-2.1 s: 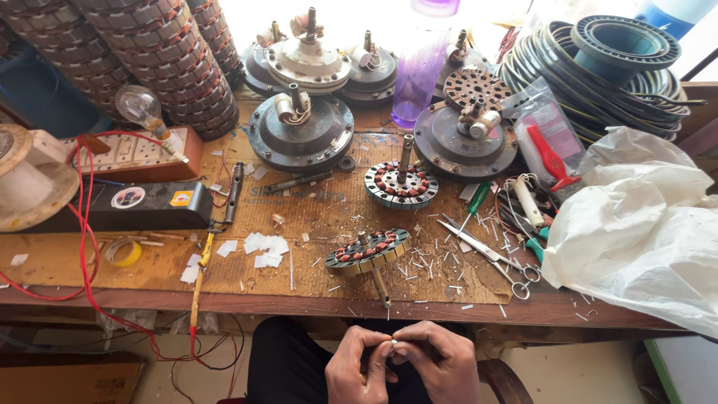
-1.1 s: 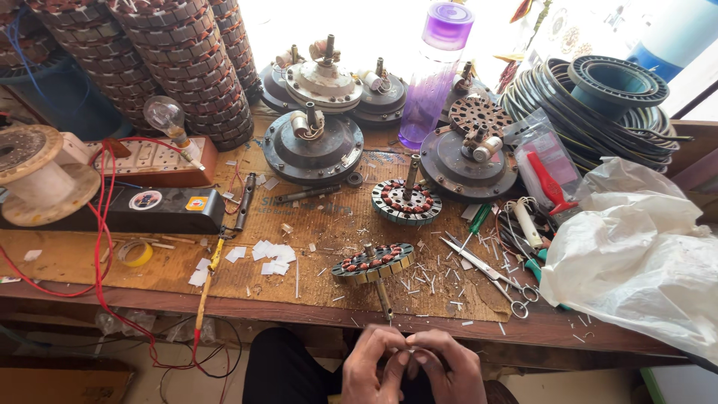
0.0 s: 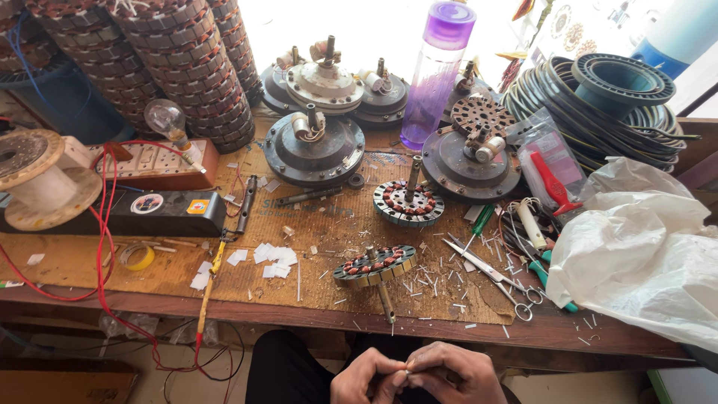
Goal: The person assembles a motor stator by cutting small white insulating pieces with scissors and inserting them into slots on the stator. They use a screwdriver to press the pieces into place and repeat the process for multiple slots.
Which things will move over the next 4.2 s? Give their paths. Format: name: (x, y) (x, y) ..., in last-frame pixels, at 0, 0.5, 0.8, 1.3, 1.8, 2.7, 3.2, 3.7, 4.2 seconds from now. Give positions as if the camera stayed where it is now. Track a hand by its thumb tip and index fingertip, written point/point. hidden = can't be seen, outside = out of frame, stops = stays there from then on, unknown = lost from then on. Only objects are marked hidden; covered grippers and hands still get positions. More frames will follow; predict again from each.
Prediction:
stator with copper coils and yellowish rim: (375, 265) (375, 265) (375, 265) (375, 265) (375, 265) (375, 265) (386, 268) (382, 278) (376, 280)
small white insulating piece: (405, 373) hidden hidden hidden hidden (475, 347) (487, 360) (453, 315) (396, 280)
left hand: (403, 367)/(399, 367) (402, 363)/(391, 362) (408, 380)/(396, 372) (409, 389)/(409, 383) (407, 398)/(392, 396) (411, 354)/(397, 300) (384, 286)/(396, 249) (383, 289)/(365, 230) (379, 297)/(377, 258)
right hand: (415, 379)/(416, 366) (405, 363)/(405, 357) (409, 378)/(410, 366) (421, 390)/(426, 386) (410, 398)/(416, 394) (479, 352)/(477, 342) (492, 364)/(490, 353) (457, 312)/(460, 305) (404, 280)/(401, 273)

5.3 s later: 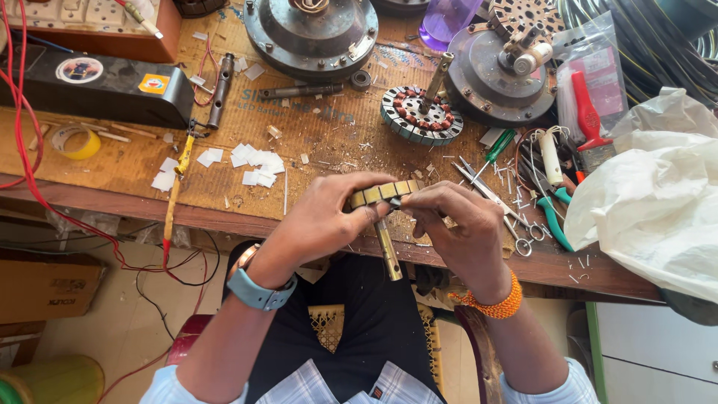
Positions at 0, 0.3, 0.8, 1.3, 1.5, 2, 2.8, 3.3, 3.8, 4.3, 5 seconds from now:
stator with copper coils and yellowish rim: (381, 195) (392, 195) (400, 193) (388, 171) (387, 186) (372, 212) (379, 220) (377, 219) (385, 220) (379, 229) (380, 224)
small white insulating piece: (395, 203) (402, 203) (406, 200) (394, 210) (390, 214) (379, 223) hidden hidden hidden hidden hidden
left hand: (383, 209)/(393, 180) (391, 209)/(398, 187) (394, 208)/(403, 184) (387, 194)/(384, 181) (378, 211)/(381, 192) (378, 234)/(359, 183) (384, 235)/(360, 199) (384, 230)/(355, 199) (387, 228)/(363, 202) (384, 249)/(359, 219) (393, 241)/(375, 226)
right hand: (413, 205)/(406, 198) (428, 212)/(414, 202) (428, 221)/(413, 203) (399, 191)/(395, 182) (394, 207)/(404, 186) (383, 226)/(390, 183) (380, 238)/(398, 189) (379, 232)/(394, 195) (389, 229)/(400, 200) (395, 255)/(405, 212) (402, 241)/(406, 219)

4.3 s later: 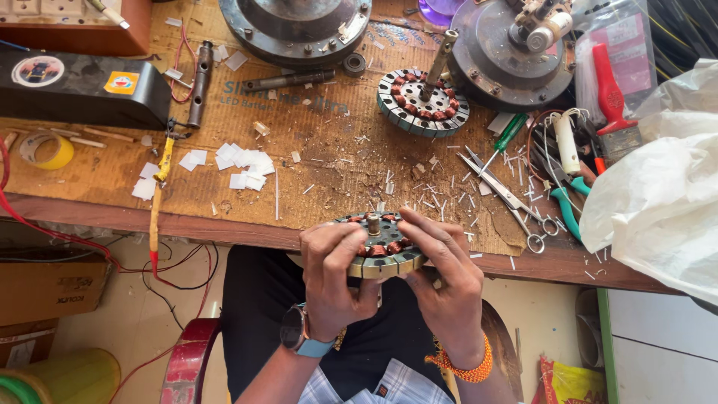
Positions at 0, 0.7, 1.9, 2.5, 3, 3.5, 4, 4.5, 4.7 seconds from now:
stator with copper coils and yellowish rim: (379, 245) (381, 240) (386, 195) (379, 200) (385, 195) stops
green-handled screwdriver: (507, 136) (507, 136) (504, 149) (553, 197) (465, 248) (467, 237) (453, 236) (448, 238) (437, 264)
left hand: (386, 266)/(357, 235) (396, 255)/(375, 241) (365, 223)/(385, 184) (363, 225)/(379, 177) (365, 213)/(395, 185) (367, 211)/(394, 183) (384, 215)/(393, 180) stops
right hand: (398, 269)/(408, 224) (406, 253)/(410, 230) (505, 136)/(539, 125) (573, 200)/(565, 178) (447, 248)/(476, 234) (444, 234)/(464, 218) (422, 230)/(438, 218) (421, 232)/(436, 223) (411, 246)/(426, 245)

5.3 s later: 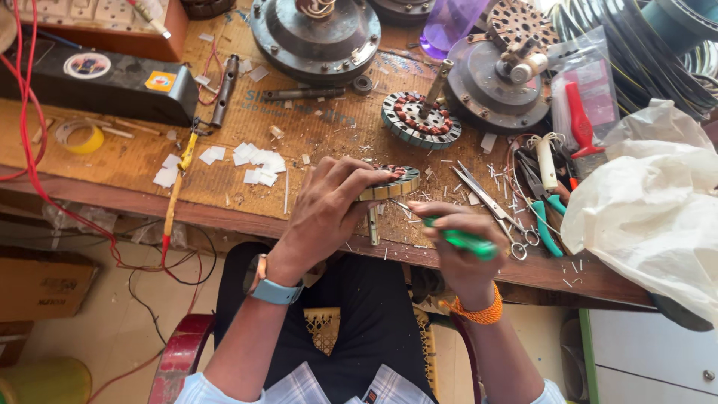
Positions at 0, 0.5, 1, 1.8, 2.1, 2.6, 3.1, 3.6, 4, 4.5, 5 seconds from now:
stator with copper coils and yellowish rim: (386, 183) (382, 185) (392, 177) (378, 184) (370, 188) (369, 179) (357, 185) stops
small white insulating piece: hidden hidden hidden hidden hidden hidden hidden (246, 230) (239, 229) (362, 278) (374, 285)
green-handled screwdriver: (451, 235) (463, 207) (433, 242) (482, 168) stops
steel scissors: (496, 209) (496, 209) (496, 209) (496, 209) (496, 209) (496, 209) (496, 209) (497, 216) (506, 250) (446, 314) (381, 337)
left hand: (375, 205)/(389, 172) (374, 206)/(379, 175) (366, 200)/(378, 175) (360, 208)/(375, 171) (366, 205)/(372, 169) (358, 193)/(367, 156) (258, 172)/(242, 154) (250, 245)/(244, 222) (240, 235)/(237, 221) (353, 280)/(361, 269) (369, 277)/(373, 275)
right hand: (425, 228)/(440, 219) (443, 204)/(450, 195) (411, 226)/(422, 219) (415, 207)/(420, 162) (384, 205)/(373, 159) (382, 202)/(374, 155) (506, 238)/(510, 219) (509, 257)/(519, 242) (513, 306)/(530, 266) (421, 356)/(417, 320) outside/(351, 351)

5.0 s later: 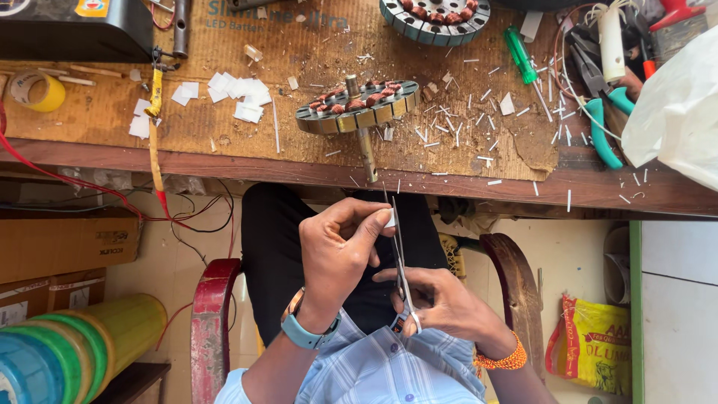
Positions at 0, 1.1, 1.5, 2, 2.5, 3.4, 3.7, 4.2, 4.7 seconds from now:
small white insulating piece: (390, 219) (386, 218) (390, 218) (393, 218) (376, 197) (402, 222) (407, 223) (407, 222) (400, 213)
steel scissors: (402, 273) (455, 239) (408, 260) (410, 261) (534, 202) (513, 127) stops
left hand: (384, 211)/(389, 208) (379, 219)/(379, 199) (383, 214)/(386, 206) (386, 215)/(391, 206) (371, 206)/(371, 201) (394, 218)/(395, 218) (401, 223)/(401, 221) (398, 220)/(400, 219) (395, 212)/(393, 216)
right hand: (398, 337)/(376, 284) (426, 310)/(422, 259) (399, 337)/(384, 279) (401, 330)/(391, 283) (493, 257)/(492, 221) (411, 230)/(406, 210) (415, 229)/(415, 215) (421, 237)/(421, 224) (404, 227)/(415, 215)

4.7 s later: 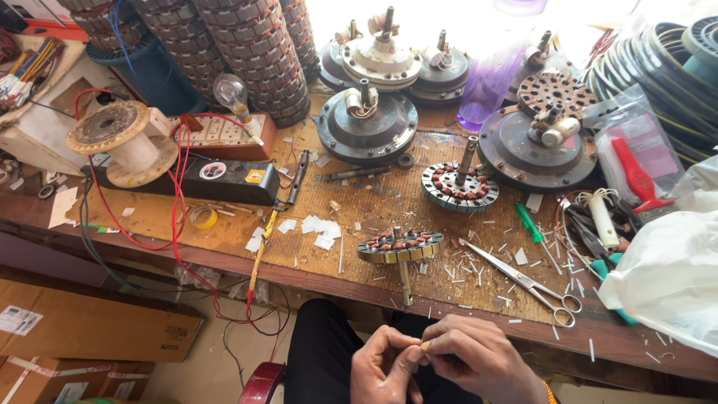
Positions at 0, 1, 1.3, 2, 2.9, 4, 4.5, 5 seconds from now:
small white insulating piece: (423, 346) (419, 328) (437, 329) (407, 355) (400, 343) hidden (493, 337) (572, 350)
left hand: (420, 345)/(418, 349) (416, 335)/(414, 323) (434, 334)/(432, 326) (406, 351)/(401, 346) (400, 342)/(392, 343) (402, 386)/(394, 379) (413, 363)/(415, 277) (404, 262)/(411, 218)
right hand: (425, 359)/(433, 347) (428, 330)/(426, 325) (442, 332)/(443, 312) (412, 362)/(422, 357) (405, 346)/(408, 339) (420, 371)/(424, 367) (499, 343)/(492, 331) (578, 342)/(573, 330)

